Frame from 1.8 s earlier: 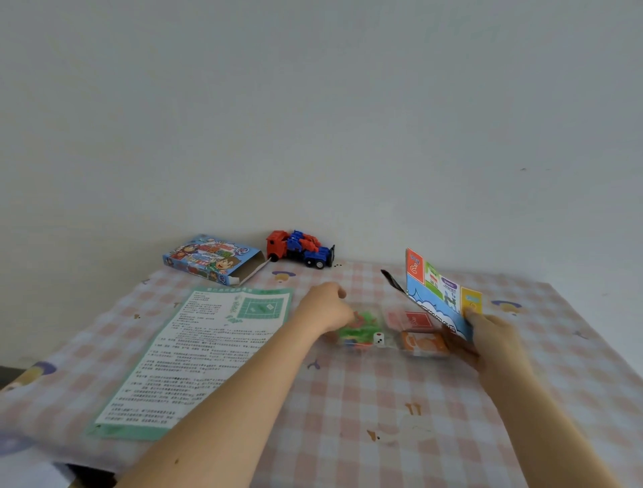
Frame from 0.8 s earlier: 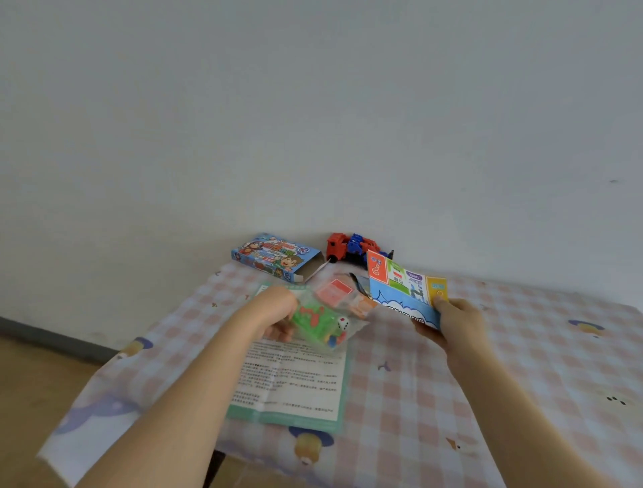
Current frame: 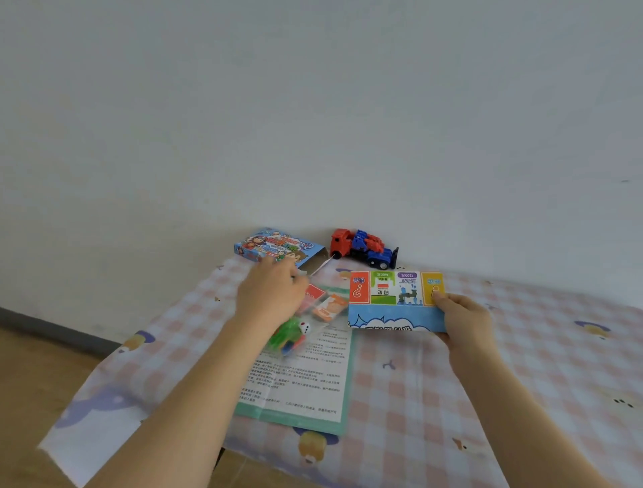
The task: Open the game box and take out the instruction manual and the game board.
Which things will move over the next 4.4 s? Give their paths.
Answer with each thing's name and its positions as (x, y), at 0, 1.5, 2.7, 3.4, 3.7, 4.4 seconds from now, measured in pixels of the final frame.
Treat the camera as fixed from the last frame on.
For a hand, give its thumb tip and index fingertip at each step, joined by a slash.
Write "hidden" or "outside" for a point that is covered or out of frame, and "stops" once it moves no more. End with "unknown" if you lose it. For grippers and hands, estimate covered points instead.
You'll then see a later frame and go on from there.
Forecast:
colorful paper game board: (396, 301) (496, 336) (490, 338) (507, 335) (506, 309) (491, 299)
left hand: (301, 271)/(296, 270) (467, 294)/(463, 306) (442, 307)/(443, 295) (476, 294)/(457, 273) (581, 338)/(534, 284) (451, 279)/(464, 255)
right hand: (433, 292)/(433, 298) (505, 338)/(534, 289) (554, 325)/(554, 330) (587, 289)/(583, 303) (541, 281)/(538, 291) (550, 301)/(537, 300)

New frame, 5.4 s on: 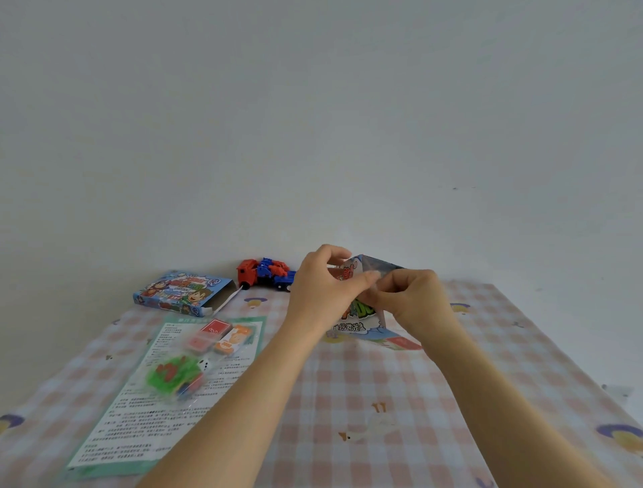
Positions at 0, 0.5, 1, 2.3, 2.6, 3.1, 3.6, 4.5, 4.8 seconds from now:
colorful paper game board: (364, 305) (368, 305) (360, 308) (365, 322) (372, 310) (354, 267) (394, 300) (393, 351) (397, 357)
left hand: (378, 268)/(353, 253) (337, 268)/(336, 264) (278, 281)/(280, 281) (357, 271)/(324, 240) (379, 296)/(316, 226) (290, 284)/(304, 259) (340, 321)/(366, 315) (348, 349)/(331, 318) (350, 355)/(337, 320)
right hand: (358, 287)/(375, 302) (368, 279)/(375, 296) (440, 274)/(440, 281) (370, 287)/(370, 309) (382, 272)/(370, 284) (437, 258)/(419, 229) (533, 325)/(505, 293) (400, 344)/(400, 319) (402, 356)/(408, 337)

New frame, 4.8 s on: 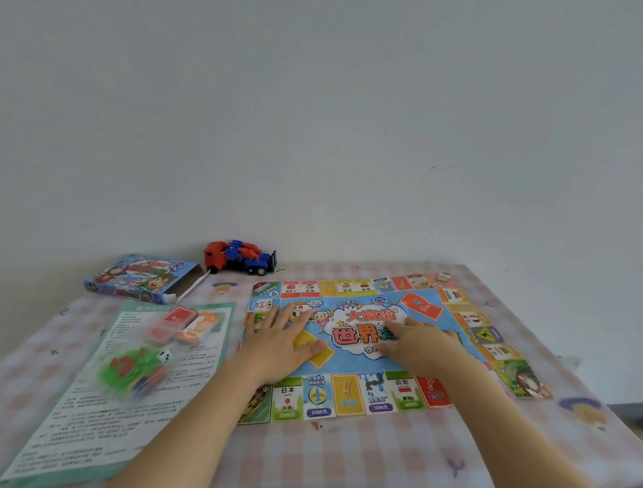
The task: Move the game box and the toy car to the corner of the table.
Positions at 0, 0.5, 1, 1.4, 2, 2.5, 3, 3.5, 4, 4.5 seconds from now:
blue cardboard game box: (144, 278) (144, 278) (144, 278) (145, 274) (155, 278) (161, 275) (179, 280) (152, 269) (150, 270) (175, 271)
red and blue toy truck: (239, 257) (239, 257) (239, 257) (231, 255) (233, 255) (235, 237) (165, 253) (97, 254) (79, 260) (91, 269)
left hand: (324, 340)/(310, 305) (280, 297)/(270, 266) (152, 295)/(155, 258) (161, 302)/(144, 264) (149, 300)/(130, 267) (146, 293)/(128, 266) (150, 277)/(132, 225) (102, 268)/(72, 265) (89, 271)/(54, 277) (101, 277)/(60, 272)
right hand: (376, 339)/(383, 319) (337, 316)/(337, 293) (255, 275)/(253, 253) (240, 267)/(254, 242) (244, 272)/(259, 252) (246, 260)/(256, 238) (192, 262)/(187, 240) (195, 270)/(197, 248) (208, 283)/(206, 272) (241, 270)/(230, 276)

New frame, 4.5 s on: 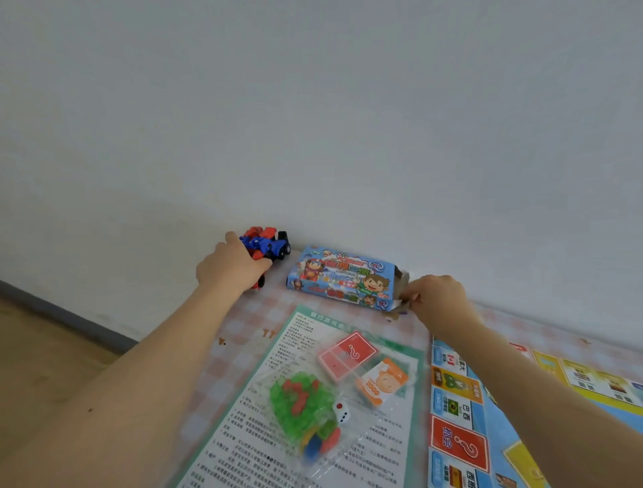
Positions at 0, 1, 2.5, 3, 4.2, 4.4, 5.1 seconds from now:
colorful paper game board: (553, 428) (553, 428) (553, 428) (553, 428) (553, 428) (573, 438) (609, 483)
red and blue toy truck: (261, 250) (273, 268) stops
green-bordered instruction sheet: (313, 418) (313, 418) (315, 451) (317, 455) (277, 437) stops
left hand: (267, 260)/(234, 244) (416, 438)/(411, 391) (273, 354)/(260, 348) (279, 360)/(270, 361) outside/(556, 404) outside/(555, 412) (620, 481)/(566, 389)
right hand: (418, 297)/(398, 297) (512, 419)/(486, 381) (358, 472)/(370, 390) (357, 470)/(372, 390) outside outside outside

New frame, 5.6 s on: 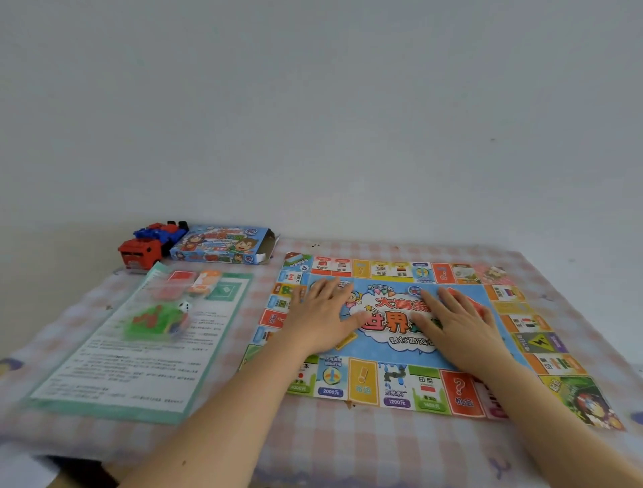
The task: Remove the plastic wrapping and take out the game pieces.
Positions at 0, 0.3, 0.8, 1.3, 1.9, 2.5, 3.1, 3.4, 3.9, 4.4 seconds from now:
clear plastic bag of cards and game pieces: (171, 304) (171, 304) (171, 304) (185, 302) (221, 309) (225, 308) (236, 306) stops
small white die: (184, 305) (184, 305) (184, 305) (200, 305) (238, 311) (247, 294) (380, 296) (390, 302) (393, 305) (387, 300)
small clear pouch of green and red pieces: (153, 320) (153, 320) (153, 320) (173, 319) (210, 326) (217, 324) (226, 324) stops
left hand: (368, 311)/(352, 278) (322, 275)/(315, 250) (143, 295)/(139, 280) (160, 293)/(163, 302) (216, 274)/(220, 265) (229, 295)/(230, 284) (224, 284)/(229, 269) (355, 299)/(353, 271) (381, 335)/(369, 297) (377, 329)/(366, 290)
right hand: (413, 311)/(422, 284) (394, 290)/(387, 274) (262, 298)/(250, 291) (266, 301)/(255, 298) (259, 296)/(255, 298) (254, 294)/(257, 290) (380, 297)/(382, 293) (391, 302)/(392, 294) (394, 307)/(394, 297) (393, 308)/(395, 284)

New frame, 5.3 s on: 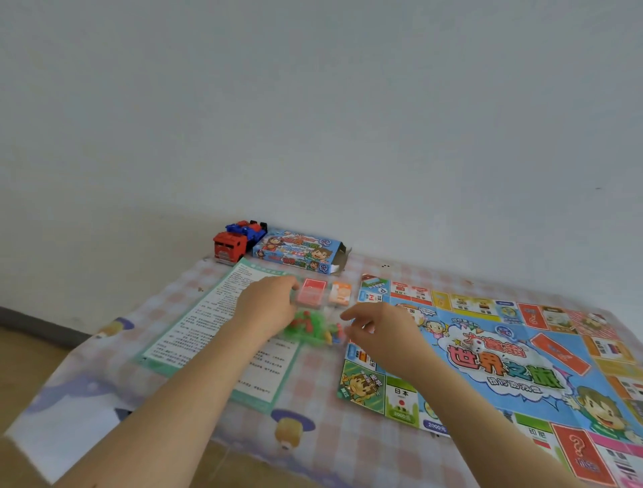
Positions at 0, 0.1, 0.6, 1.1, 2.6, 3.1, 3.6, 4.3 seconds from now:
clear plastic bag of cards and game pieces: (318, 310) (313, 312) (303, 310) (297, 309) (321, 308) stops
small clear pouch of green and red pieces: (306, 326) (301, 326) (291, 326) (283, 325) (380, 313) (447, 308) (454, 324) (441, 306)
left hand: (289, 297)/(299, 284) (284, 296)/(296, 284) (276, 297)/(287, 286) (285, 290)/(292, 278) (390, 265)/(394, 264) (448, 250)/(438, 293) (438, 255)/(418, 270) (426, 302)/(426, 299)
right hand: (348, 322)/(339, 313) (347, 324)/(339, 314) (358, 353)/(364, 315) (344, 341)/(354, 312) (405, 279)/(401, 267) (462, 305)/(461, 306) (482, 295)/(476, 296) (492, 306)/(484, 309)

